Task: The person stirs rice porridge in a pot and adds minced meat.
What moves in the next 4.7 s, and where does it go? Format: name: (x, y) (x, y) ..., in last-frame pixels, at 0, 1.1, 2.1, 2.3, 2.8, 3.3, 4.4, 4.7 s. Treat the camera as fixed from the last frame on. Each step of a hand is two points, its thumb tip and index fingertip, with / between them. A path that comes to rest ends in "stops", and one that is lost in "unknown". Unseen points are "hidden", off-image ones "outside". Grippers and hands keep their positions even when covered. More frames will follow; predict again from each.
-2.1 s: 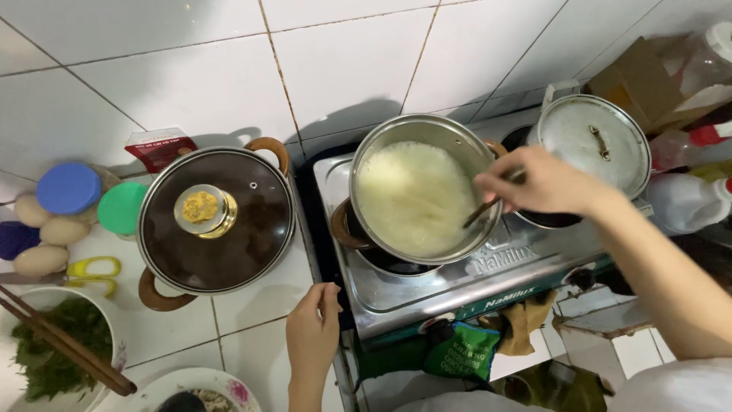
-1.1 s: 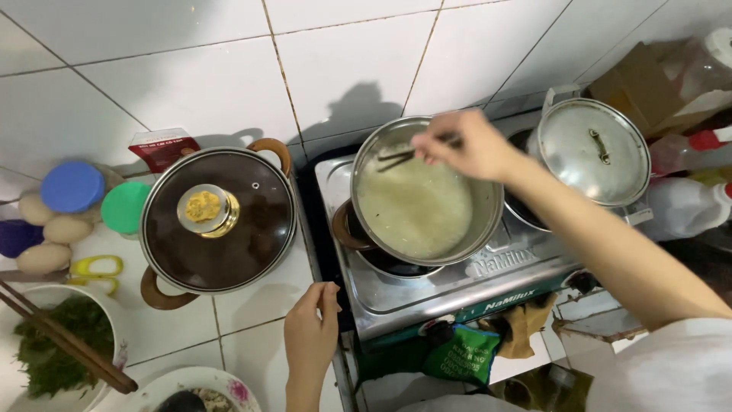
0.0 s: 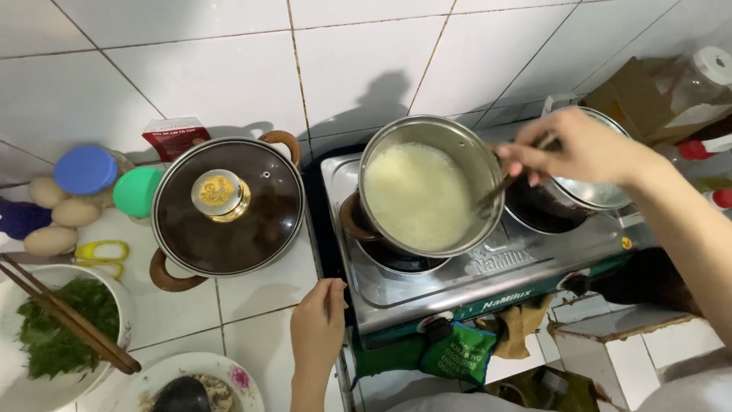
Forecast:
pair of dark chopsticks: (510, 176) (401, 183) (421, 216) (419, 238) (412, 207) (456, 218) (482, 216) (451, 240)
right hand: (500, 156)/(508, 169) (399, 185)/(408, 189) (419, 211)/(420, 213) (420, 230)/(421, 236) (412, 203)/(416, 211) (450, 217)/(456, 224) (476, 218)/(478, 220) (454, 227)/(456, 237)

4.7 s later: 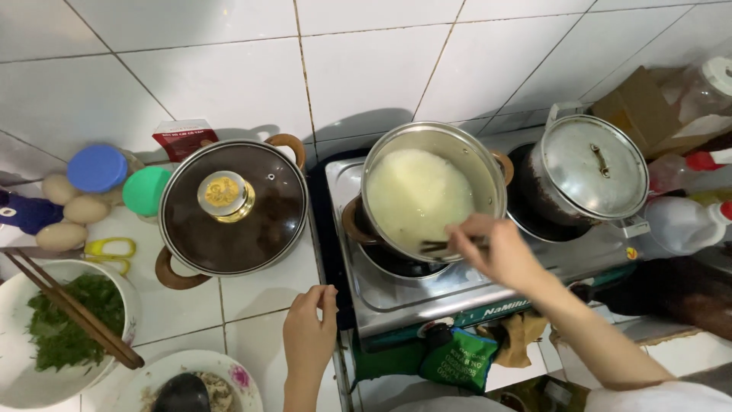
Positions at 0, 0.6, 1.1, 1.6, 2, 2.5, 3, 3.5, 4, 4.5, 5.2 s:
pair of dark chopsticks: (450, 245) (465, 239) (405, 231) (407, 198) (425, 183) (421, 190) (421, 213) (415, 223) (415, 228) (405, 221) (458, 213)
right hand: (453, 232)/(456, 242) (459, 220)/(461, 229) (403, 223)/(406, 232) (411, 191)/(416, 199) (424, 182)/(424, 187) (418, 184)/(420, 189) (425, 211)/(426, 214) (416, 223)/(423, 227) (400, 226)/(406, 233) (403, 220)/(411, 226) (451, 210)/(456, 216)

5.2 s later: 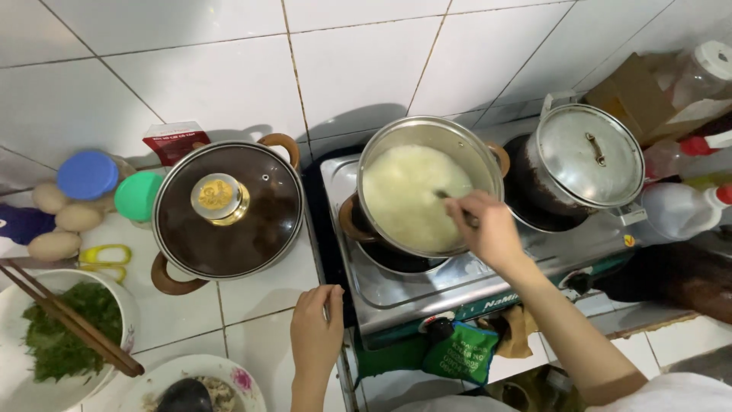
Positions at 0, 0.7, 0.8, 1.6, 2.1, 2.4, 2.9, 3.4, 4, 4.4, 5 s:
pair of dark chopsticks: (456, 207) (474, 213) (460, 199) (446, 195) (439, 191) (458, 242) (437, 247) (411, 231) (393, 204) (498, 187) (460, 210)
right hand: (450, 204)/(455, 210) (461, 205)/(464, 212) (455, 196)/(461, 203) (440, 191)/(443, 197) (431, 194)/(435, 194) (450, 230)/(456, 237) (422, 244)/(430, 244) (404, 236)/(412, 237) (388, 201)/(395, 205) (501, 150)/(503, 176) (448, 202)/(461, 215)

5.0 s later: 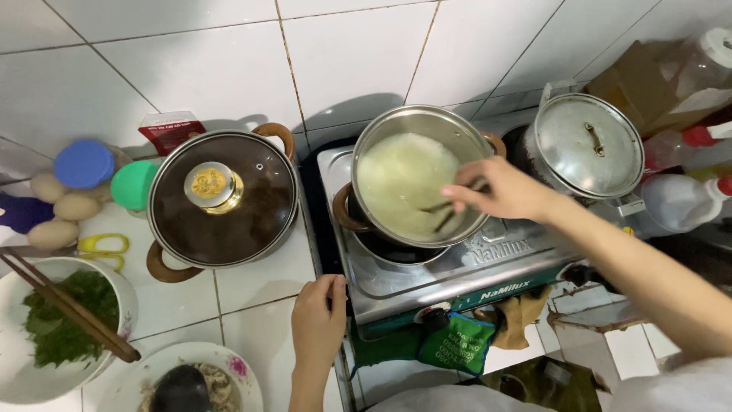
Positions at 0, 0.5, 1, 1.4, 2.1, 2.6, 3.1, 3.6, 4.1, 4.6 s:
pair of dark chopsticks: (457, 203) (407, 152) (503, 167) (422, 187) (404, 196) (476, 190) (435, 204) (428, 148) (468, 169) (452, 185)
left hand: (340, 280)/(340, 281) (338, 280)/(338, 282) (340, 279)/(339, 281) (337, 279)/(336, 283) (339, 280)/(337, 281) (330, 281)/(329, 282) (347, 284)/(345, 288) (380, 277)/(377, 283) stops
right hand: (445, 194)/(459, 208) (408, 137)/(413, 155) (492, 139)/(501, 165) (417, 178)/(421, 185) (410, 183)/(412, 196) (472, 158)/(477, 174) (425, 189)/(429, 196) (435, 133)/(431, 142) (455, 132)/(463, 151) (447, 171)/(450, 180)

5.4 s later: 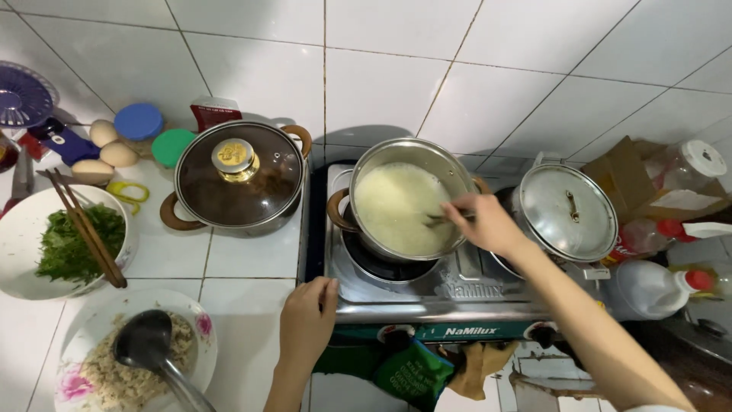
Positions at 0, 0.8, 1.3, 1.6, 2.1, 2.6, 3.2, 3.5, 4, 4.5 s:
pair of dark chopsticks: (448, 217) (458, 210) (460, 228) (465, 234) (454, 220) (448, 224) (442, 224) (444, 224) (454, 243) (474, 257)
metal ladle: (164, 364) (164, 364) (172, 354) (163, 354) (126, 383) (24, 332) (32, 282) (50, 298) stops
white plate with pink flowers: (138, 358) (138, 358) (138, 358) (138, 358) (138, 358) (138, 358) (138, 358) (138, 358) (138, 358) (156, 346)
pile of minced meat: (126, 370) (126, 370) (126, 370) (126, 370) (126, 370) (126, 370) (126, 370) (126, 370) (126, 370) (151, 365)
left hand: (336, 283)/(332, 293) (267, 325)/(259, 328) (228, 395)/(183, 402) (206, 391)/(155, 393) outside (75, 371)/(102, 364) (71, 300)/(44, 309) (74, 384)/(36, 399) outside/(147, 406) outside/(148, 384)
right hand: (443, 207)/(446, 210) (477, 201)/(471, 211) (487, 217)/(472, 230) (490, 222)/(475, 235) (483, 205)/(467, 219) (477, 210)/(462, 223) (474, 213)/(459, 225) (475, 211)/(460, 226) (485, 230)/(469, 243) (510, 246)/(491, 258)

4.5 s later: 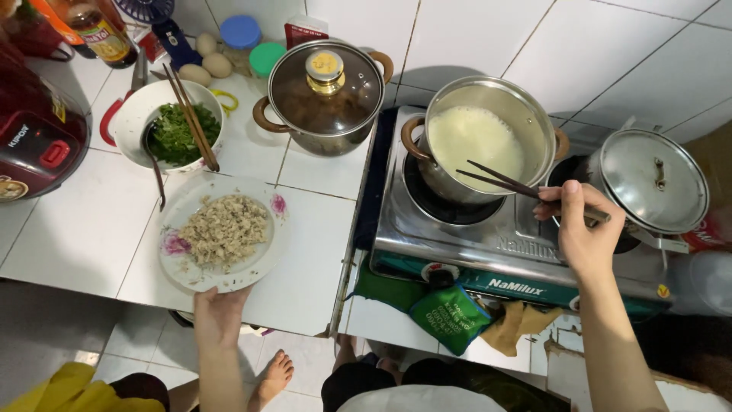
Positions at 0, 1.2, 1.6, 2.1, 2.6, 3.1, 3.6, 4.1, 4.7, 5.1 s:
pair of dark chopsticks: (530, 191) (612, 175) (524, 206) (483, 188) (534, 179) (472, 171) (482, 186) (497, 187) (486, 185) (496, 182)
white plate with pink flowers: (223, 232) (432, 155) (466, 125) (455, 122) (446, 120) (455, 107) (451, 83) (445, 84) (441, 82) (437, 89)
pile of minced meat: (224, 230) (435, 142) (471, 111) (464, 107) (465, 108) (484, 105) (508, 121) stops
left hand: (217, 288)/(213, 261) (371, 185)/(370, 153) (422, 141)/(416, 110) (420, 138)/(413, 111) (417, 135)/(404, 107) (434, 114)/(428, 77) (425, 89)/(419, 53) (418, 83)/(415, 51) (413, 75)/(407, 46) (410, 77)/(408, 52)
right hand: (572, 181)/(548, 195) (692, 188)/(645, 190) (567, 225)/(539, 234) (490, 200)/(480, 197) (554, 190)/(533, 193) (469, 194)/(467, 190) (496, 218)/(482, 211) (513, 216)/(500, 207) (493, 212)/(484, 207) (505, 205)/(493, 200)

